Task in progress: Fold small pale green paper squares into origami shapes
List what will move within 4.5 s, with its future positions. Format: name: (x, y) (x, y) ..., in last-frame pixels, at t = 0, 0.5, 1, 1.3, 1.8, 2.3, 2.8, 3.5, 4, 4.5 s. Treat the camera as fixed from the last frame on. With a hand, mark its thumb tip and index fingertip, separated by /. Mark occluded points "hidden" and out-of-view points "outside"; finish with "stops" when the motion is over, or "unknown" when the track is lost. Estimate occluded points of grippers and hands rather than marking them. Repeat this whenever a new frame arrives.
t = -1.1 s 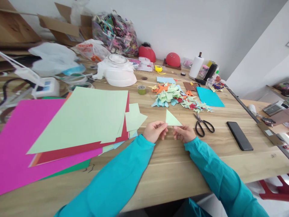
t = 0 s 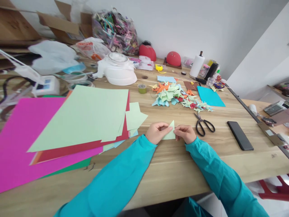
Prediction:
small pale green folded paper: (171, 132) (168, 128) (168, 127) (168, 128) (170, 130) (168, 134) (172, 129) stops
left hand: (173, 128)/(172, 130) (171, 125)/(169, 127) (169, 123)/(167, 126) (169, 124)/(167, 127) (171, 126)/(169, 129) (167, 122)/(169, 127) (171, 125)/(174, 122) (174, 128)/(175, 121) (174, 126)/(173, 121) (172, 125)/(173, 119)
right hand: (173, 131)/(174, 134) (173, 133)/(174, 134) (175, 130)/(173, 132) (174, 131)/(173, 132) (175, 126)/(175, 130) (173, 130)/(174, 132) (177, 126)/(176, 130) (175, 125)/(174, 125) (171, 132)/(174, 123) (173, 129)/(175, 122)

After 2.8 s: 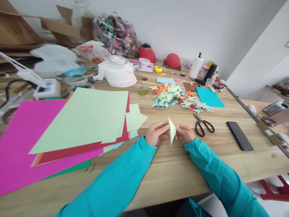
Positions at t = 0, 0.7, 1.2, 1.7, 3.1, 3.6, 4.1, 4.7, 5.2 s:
left hand: (170, 126)/(174, 123) (174, 129)/(175, 122) (173, 127)/(173, 121) (172, 126)/(172, 120) (172, 131)/(174, 123) (172, 128)/(172, 123) (174, 130)/(170, 119) (174, 131)/(172, 130) (174, 130)/(171, 130)
right hand: (176, 127)/(176, 131) (175, 126)/(174, 126) (171, 133)/(173, 123) (173, 130)/(174, 123) (177, 128)/(175, 125) (174, 129)/(175, 127) (173, 130)/(173, 129) (175, 129)/(175, 130) (175, 128)/(176, 128)

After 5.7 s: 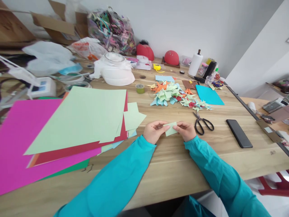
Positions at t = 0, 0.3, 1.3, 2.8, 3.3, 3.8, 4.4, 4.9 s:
small pale green folded paper: (171, 128) (169, 135) (170, 132) (173, 130) (175, 127) (173, 131) (172, 134) (173, 132)
left hand: (171, 127)/(169, 125) (173, 129)/(172, 128) (172, 128)/(170, 126) (177, 137)/(174, 134) (175, 132)/(170, 130) (171, 126)/(171, 129) (173, 129)/(168, 132) (171, 126)/(167, 129)
right hand: (173, 128)/(173, 127) (169, 132)/(169, 130) (172, 129)/(172, 129) (174, 126)/(175, 128) (177, 122)/(178, 125) (175, 125)/(176, 127) (173, 127)/(174, 131) (175, 124)/(175, 129)

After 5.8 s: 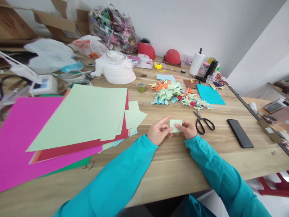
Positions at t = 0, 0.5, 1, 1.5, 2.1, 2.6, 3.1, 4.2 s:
small pale green folded paper: (176, 126) (175, 126) (177, 125) (174, 123) (173, 122) (172, 122) (173, 123) (170, 131)
left hand: (175, 129)/(170, 116) (177, 131)/(171, 117) (178, 133)/(178, 123) (176, 131)/(173, 122) (173, 125)/(172, 119) (171, 122)/(171, 120) (175, 130)/(172, 126) (174, 128)/(172, 127)
right hand: (175, 125)/(176, 125) (178, 122)/(175, 126) (181, 118)/(178, 125) (181, 120)/(175, 122) (179, 122)/(175, 120) (177, 125)/(177, 115) (180, 121)/(181, 120) (174, 126)/(174, 128)

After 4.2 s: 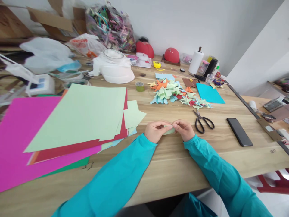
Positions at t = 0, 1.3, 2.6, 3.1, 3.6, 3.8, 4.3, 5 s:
small pale green folded paper: (169, 130) (170, 131) (170, 123) (170, 121) (170, 121) (170, 121) (172, 121) (173, 121)
left hand: (173, 127)/(172, 127) (171, 125)/(170, 125) (172, 126)/(166, 112) (169, 123)/(169, 119) (171, 126)/(170, 119) (171, 125)/(170, 119) (174, 128)/(172, 121) (172, 124)/(169, 123)
right hand: (173, 125)/(173, 127) (172, 126)/(171, 126) (176, 123)/(175, 121) (177, 123)/(174, 119) (177, 124)/(174, 118) (177, 125)/(174, 118) (175, 127)/(174, 123) (175, 127)/(174, 122)

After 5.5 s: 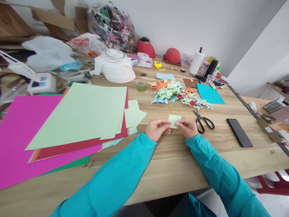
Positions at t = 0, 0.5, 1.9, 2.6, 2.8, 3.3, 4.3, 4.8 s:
left hand: (173, 125)/(171, 124) (176, 128)/(175, 125) (178, 130)/(172, 129) (179, 130)/(178, 129) (179, 130)/(178, 132) (179, 132)/(179, 132) (180, 135)/(180, 131) (180, 130)/(179, 136)
right hand: (175, 124)/(176, 124) (178, 121)/(180, 121) (179, 121)/(183, 114) (176, 124)/(179, 117) (176, 124)/(179, 117) (177, 123)/(179, 117) (178, 122)/(181, 117) (176, 124)/(177, 119)

